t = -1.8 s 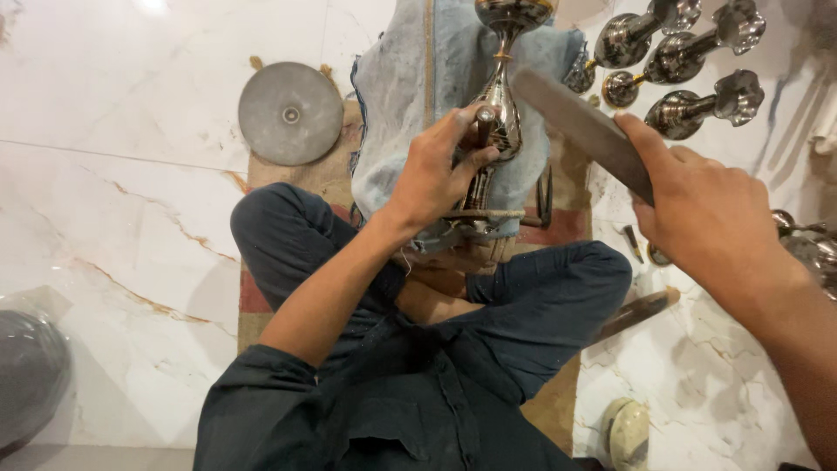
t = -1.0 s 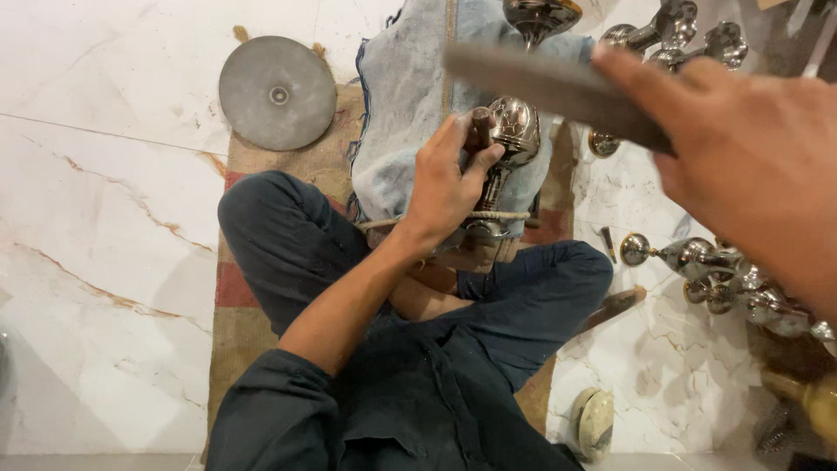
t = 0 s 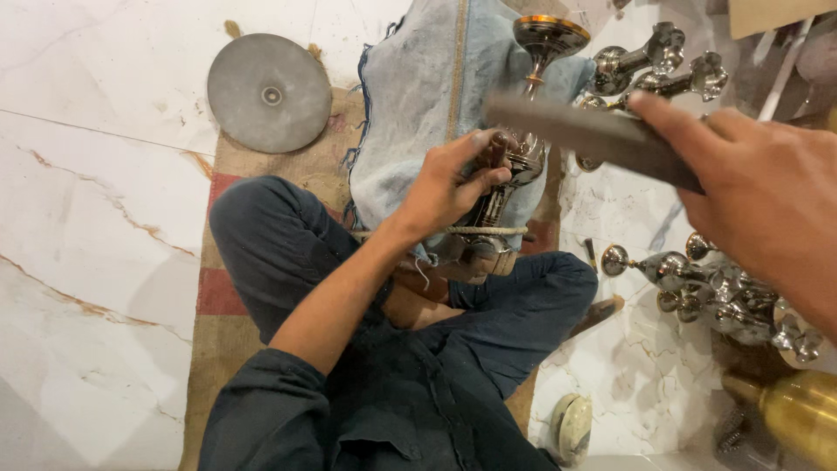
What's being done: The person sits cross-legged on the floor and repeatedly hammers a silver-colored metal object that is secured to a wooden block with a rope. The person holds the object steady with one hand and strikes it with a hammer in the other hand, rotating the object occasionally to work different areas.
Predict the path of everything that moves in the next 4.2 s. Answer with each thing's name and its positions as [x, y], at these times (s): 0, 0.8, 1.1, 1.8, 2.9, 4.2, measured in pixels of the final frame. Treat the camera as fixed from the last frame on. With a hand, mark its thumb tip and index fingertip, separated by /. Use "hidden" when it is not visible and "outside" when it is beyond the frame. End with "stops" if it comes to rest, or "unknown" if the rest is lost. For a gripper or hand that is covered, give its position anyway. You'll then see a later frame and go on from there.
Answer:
long dark wooden mallet stick: [621, 144] [594, 109] [607, 181] [590, 288] [656, 212] [632, 216]
small metal chisel: [492, 152] [459, 151] [439, 252] [462, 252] [521, 163] [523, 170]
engraved silver vase: [519, 152] [519, 152] [519, 152] [503, 139] [524, 149] [524, 149]
left hand: [511, 173]/[514, 131] [492, 150]/[482, 125] [445, 233]/[458, 242] [492, 247]/[477, 252] [502, 184]/[532, 148] [507, 194]/[538, 156]
right hand: [673, 183]/[651, 101] [630, 150]/[601, 62] [619, 231]/[636, 164] [530, 294]/[550, 286] [590, 221]/[650, 187] [611, 224]/[676, 189]

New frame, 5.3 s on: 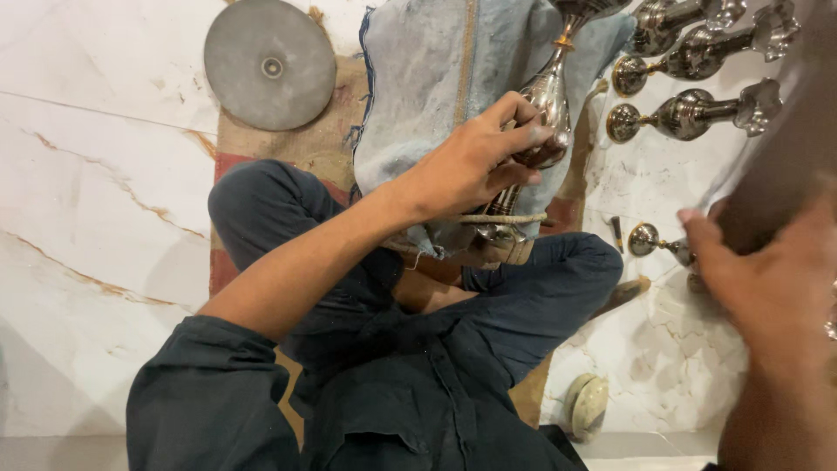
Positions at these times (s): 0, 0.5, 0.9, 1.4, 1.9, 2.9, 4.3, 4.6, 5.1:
long dark wooden mallet stick: [778, 177] [710, 137] [699, 153] [739, 170] [675, 135] [643, 162] [638, 136] [676, 127] [722, 79]
small metal chisel: [539, 149] [524, 143] [510, 131] [541, 139] [506, 131] [490, 141] [501, 143] [507, 124] [511, 129]
left hand: [537, 179]/[560, 133] [533, 180]/[540, 131] [535, 160]/[526, 113] [538, 168]/[553, 119] [521, 155]/[520, 125] [515, 158]/[506, 136] [526, 156]/[510, 121] [531, 154]/[521, 94] [531, 159]/[527, 125]
right hand: [674, 209]/[743, 163] [715, 198]/[740, 104] [691, 212]/[748, 126] [686, 206]/[765, 148] [686, 195]/[688, 110] [681, 202]/[690, 102] [715, 168]/[679, 68] [742, 185]/[703, 95] [693, 159]/[671, 55]

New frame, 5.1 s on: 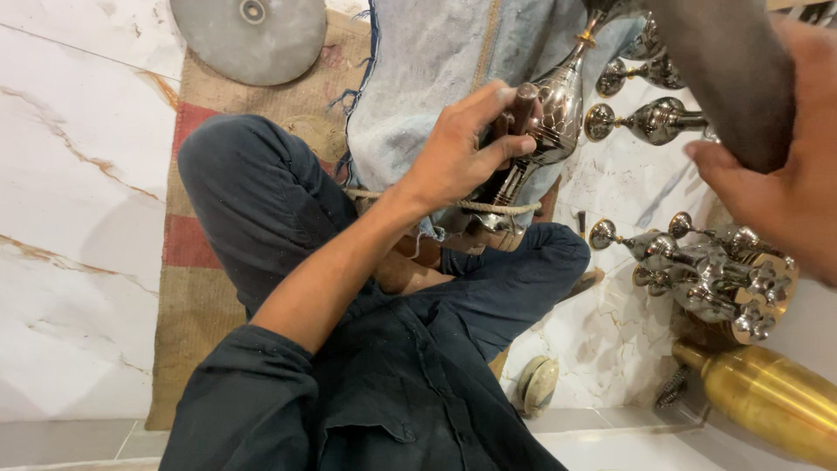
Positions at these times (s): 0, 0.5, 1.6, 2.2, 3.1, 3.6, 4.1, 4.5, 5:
long dark wooden mallet stick: [739, 85] [760, 44] [630, 278] [583, 219] [592, 182] [674, 177] [681, 203] [707, 190] [683, 179]
small metal chisel: [519, 111] [495, 108] [476, 224] [466, 177] [543, 133] [534, 133] [552, 138] [547, 137] [556, 130]
left hand: [535, 144]/[536, 109] [520, 136]/[510, 114] [487, 182]/[476, 210] [465, 183]/[482, 161] [518, 157]/[561, 116] [519, 156]/[548, 118] [527, 165]/[573, 126] [536, 164]/[561, 120] [556, 160]/[573, 115]
right hand: [695, 160]/[698, 54] [680, 83]/[742, 19] [586, 250]/[625, 254] [539, 250]/[583, 226] [577, 209]/[637, 171] [618, 211]/[681, 158] [622, 219]/[699, 175] [642, 224]/[699, 163] [669, 232]/[724, 153]

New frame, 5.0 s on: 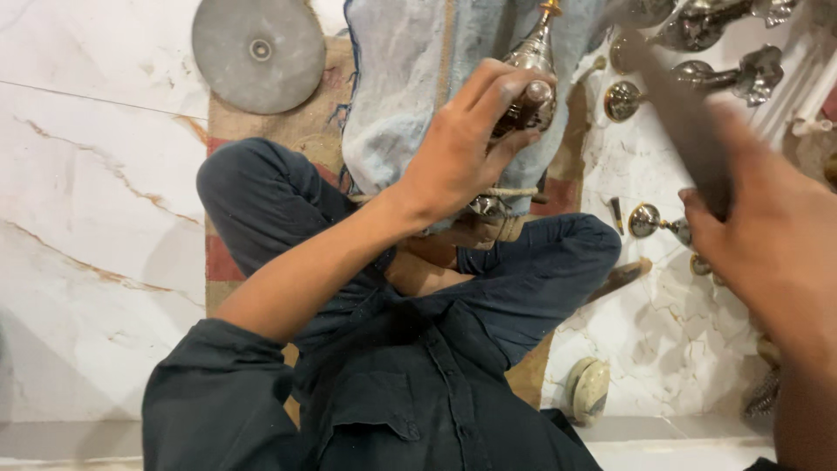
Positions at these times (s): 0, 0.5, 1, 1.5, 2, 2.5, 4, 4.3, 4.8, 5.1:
long dark wooden mallet stick: [691, 137] [706, 145] [687, 102] [698, 105] [723, 66] [650, 131] [565, 320] [516, 284] [670, 279] [652, 184]
small metal chisel: [526, 105] [537, 107] [496, 106] [516, 94] [491, 93] [392, 125] [447, 193] [411, 179] [551, 118] [548, 109]
left hand: [535, 136]/[537, 86] [534, 136]/[546, 92] [516, 131]/[502, 97] [526, 125]/[531, 60] [514, 118]/[501, 77] [422, 135]/[413, 104] [477, 176]/[473, 205] [428, 183]/[425, 153] [527, 146]/[568, 94] [524, 140]/[558, 91]
right hand: [685, 198]/[732, 101] [700, 166]/[776, 111] [694, 155]/[705, 71] [712, 179]/[739, 106] [725, 116]/[685, 23] [688, 192]/[698, 89] [533, 452]/[508, 426] [504, 319]/[521, 273] [597, 280]/[663, 263] [601, 223]/[666, 183]

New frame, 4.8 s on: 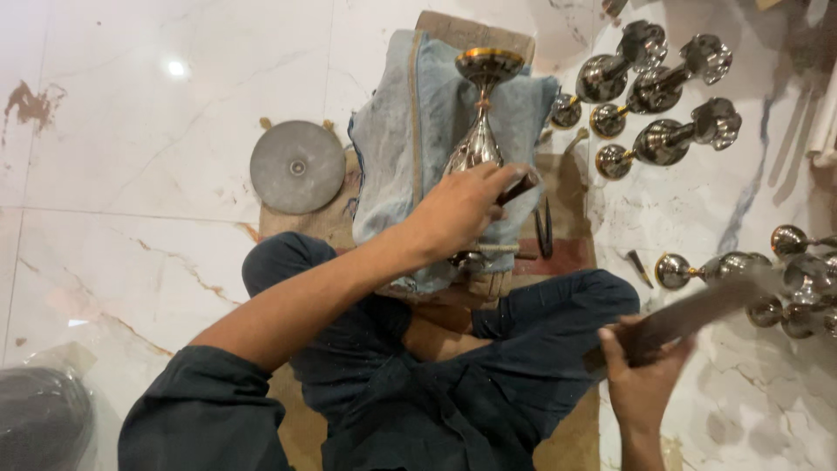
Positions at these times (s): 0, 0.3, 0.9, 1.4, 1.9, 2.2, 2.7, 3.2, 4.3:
long dark wooden mallet stick: [674, 323] [634, 233] [590, 208] [655, 185] [606, 185] [692, 176] [581, 180] [596, 188] [586, 138]
small metal chisel: [515, 190] [512, 183] [487, 182] [490, 184] [470, 182] [473, 184] [462, 188] [472, 179] [450, 174]
left hand: [502, 215]/[523, 169] [499, 210]/[517, 168] [487, 202]/[495, 169] [483, 210]/[500, 174] [486, 207]/[487, 173] [488, 208]/[485, 178] [479, 202]/[470, 184] [489, 195]/[480, 156] [478, 190]/[461, 154]
right hand: [605, 332]/[670, 309] [599, 275]/[652, 231] [600, 231]/[625, 169] [606, 225]/[649, 172] [629, 242]/[627, 162] [630, 221]/[695, 140] [642, 212]/[606, 136] [649, 242]/[611, 166] [642, 201]/[602, 116]

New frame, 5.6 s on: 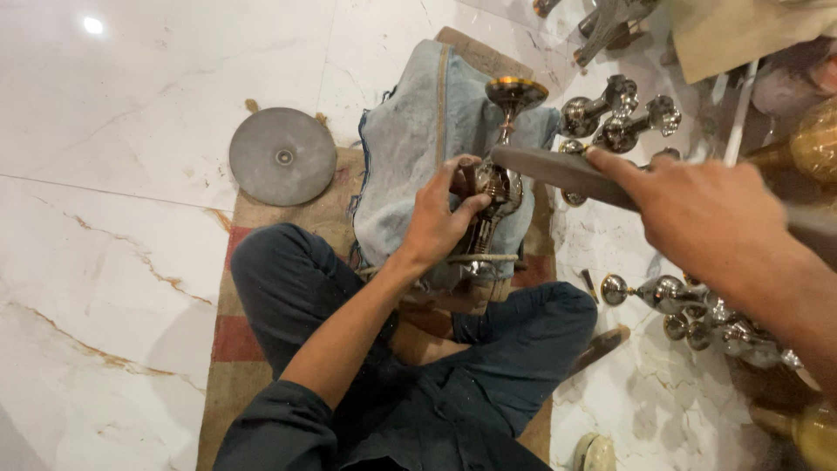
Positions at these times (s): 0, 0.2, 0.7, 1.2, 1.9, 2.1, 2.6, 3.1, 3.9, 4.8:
long dark wooden mallet stick: [604, 186] [606, 157] [541, 126] [596, 176] [595, 337] [566, 307] [596, 241] [588, 244] [661, 214] [591, 214]
small metal chisel: [466, 179] [467, 182] [458, 182] [395, 219] [469, 273] [457, 295] [513, 196] [513, 198] [504, 197] [492, 186]
left hand: [488, 198]/[478, 160] [489, 201]/[485, 165] [481, 196]/[473, 184] [414, 218]/[417, 207] [491, 260]/[484, 272] [474, 280]/[464, 275] [501, 220]/[527, 180] [500, 220]/[521, 182] [496, 218]/[516, 181] [507, 210]/[509, 170]
right hand: [647, 200]/[599, 137] [637, 187]/[605, 131] [598, 167]/[548, 106] [629, 206]/[602, 136] [538, 330]/[555, 312] [525, 319]/[541, 301] [555, 271]/[613, 230] [570, 256]/[609, 212] [609, 235]/[657, 195] [631, 263]/[605, 198]

